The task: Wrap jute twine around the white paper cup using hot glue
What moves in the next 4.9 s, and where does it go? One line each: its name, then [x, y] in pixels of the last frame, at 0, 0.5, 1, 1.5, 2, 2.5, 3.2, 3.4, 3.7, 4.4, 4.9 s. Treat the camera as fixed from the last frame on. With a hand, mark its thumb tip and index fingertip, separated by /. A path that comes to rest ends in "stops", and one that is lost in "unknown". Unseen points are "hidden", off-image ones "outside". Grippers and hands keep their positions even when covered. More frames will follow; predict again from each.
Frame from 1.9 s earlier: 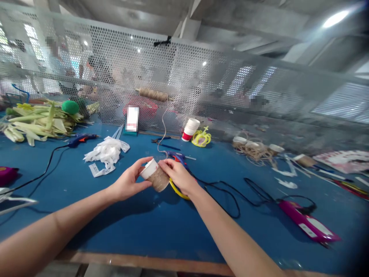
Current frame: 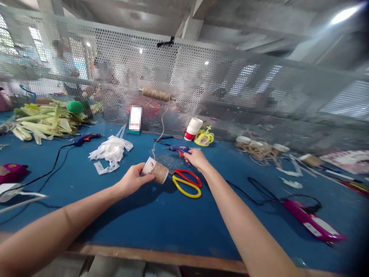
blue hot glue gun: [180, 151] [181, 166] [176, 171] [175, 172] [173, 174] [177, 170] [177, 170] [176, 172] [174, 174] [178, 169] [177, 168]
right hand: [184, 153]/[183, 156] [175, 172]/[181, 181] [172, 178]/[178, 188] [172, 179]/[175, 187] [172, 181]/[175, 190] [174, 176]/[177, 184] [174, 177]/[178, 186] [173, 180]/[178, 189] [172, 182]/[176, 191] [173, 176]/[179, 183] [173, 175]/[182, 185]

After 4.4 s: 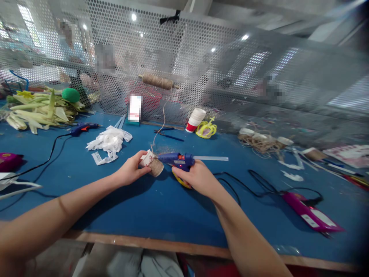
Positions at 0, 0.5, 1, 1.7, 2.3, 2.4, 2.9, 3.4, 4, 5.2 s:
blue hot glue gun: [179, 160] [177, 158] [184, 142] [179, 145] [182, 147] stops
left hand: [151, 169]/[152, 157] [151, 169]/[151, 158] [151, 169]/[152, 157] [152, 169]/[153, 156] [152, 170]/[153, 155] [152, 170]/[153, 155] [152, 170]/[154, 157] [154, 173]/[155, 160] [154, 173]/[156, 160] [153, 174]/[155, 168]
right hand: [173, 168]/[179, 174] [172, 166]/[182, 177] [180, 149]/[183, 153] [181, 144]/[186, 152] [149, 142]/[147, 150] [149, 144]/[149, 150] [159, 148]/[160, 149] stops

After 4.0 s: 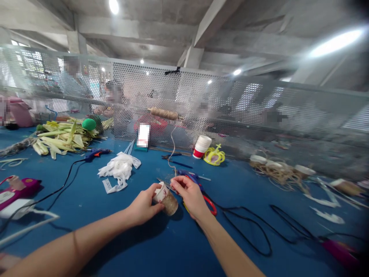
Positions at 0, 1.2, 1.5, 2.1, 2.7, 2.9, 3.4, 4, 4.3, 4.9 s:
left hand: [164, 207]/[164, 191] [163, 207]/[164, 200] [163, 207]/[163, 204] [164, 204]/[162, 202] [166, 204]/[164, 203] [166, 205]/[165, 204] [166, 206]/[167, 202] [168, 210]/[167, 204] [167, 209]/[165, 206] [165, 208]/[163, 205]
right hand: [171, 180]/[171, 182] [171, 180]/[171, 182] [172, 180]/[171, 181] [174, 181]/[174, 183] [174, 181]/[174, 183] [173, 181]/[173, 183] [172, 181]/[172, 188] [169, 185]/[171, 191] [168, 186]/[169, 192] [167, 186]/[168, 190]

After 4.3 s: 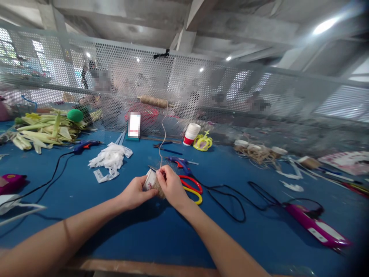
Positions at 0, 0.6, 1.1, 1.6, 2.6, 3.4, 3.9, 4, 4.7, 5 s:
twine-wrapped white paper cup: [154, 184] [153, 182] [155, 183] [155, 183] [153, 175] [153, 183] stops
blue hot glue gun: [180, 163] [180, 163] [180, 163] [178, 161] [180, 171] [177, 175] [176, 177] [176, 178] [174, 181] [176, 178]
left hand: [158, 191]/[156, 189] [156, 190]/[154, 188] [154, 188]/[155, 186] [154, 189]/[153, 187] [153, 183]/[154, 179] [155, 185]/[156, 182] [152, 188]/[154, 181] stops
right hand: [159, 171]/[160, 176] [157, 171]/[158, 175] [171, 159]/[172, 161] [183, 167]/[184, 167] [175, 178]/[184, 190] [172, 183]/[178, 190] [172, 186]/[177, 195] [172, 186]/[177, 196] [174, 187]/[181, 200] [174, 185]/[182, 197]

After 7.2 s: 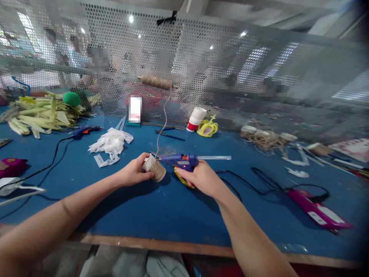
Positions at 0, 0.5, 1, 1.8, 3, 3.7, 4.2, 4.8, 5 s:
twine-wrapped white paper cup: [155, 168] [153, 167] [155, 168] [155, 168] [157, 169] [161, 169] [157, 160] [155, 167] [155, 167]
blue hot glue gun: [180, 161] [177, 166] [181, 160] [186, 145] stops
right hand: [176, 169]/[183, 178] [174, 175]/[179, 183] [176, 168]/[183, 176] [187, 146]/[188, 155] [165, 147]/[167, 153] [162, 151]/[164, 157] [165, 149]/[156, 156] [155, 142]/[153, 137] [158, 141]/[160, 148]

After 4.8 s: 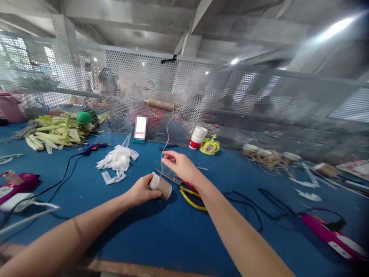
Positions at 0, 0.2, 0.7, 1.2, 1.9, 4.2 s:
blue hot glue gun: [190, 169] [190, 169] [190, 169] [189, 168] [201, 170] [188, 185]
right hand: [161, 161]/[159, 156] [163, 160]/[165, 167] [193, 167]/[192, 168] [192, 174]/[192, 175] [185, 173]/[185, 171] [179, 192]/[183, 199]

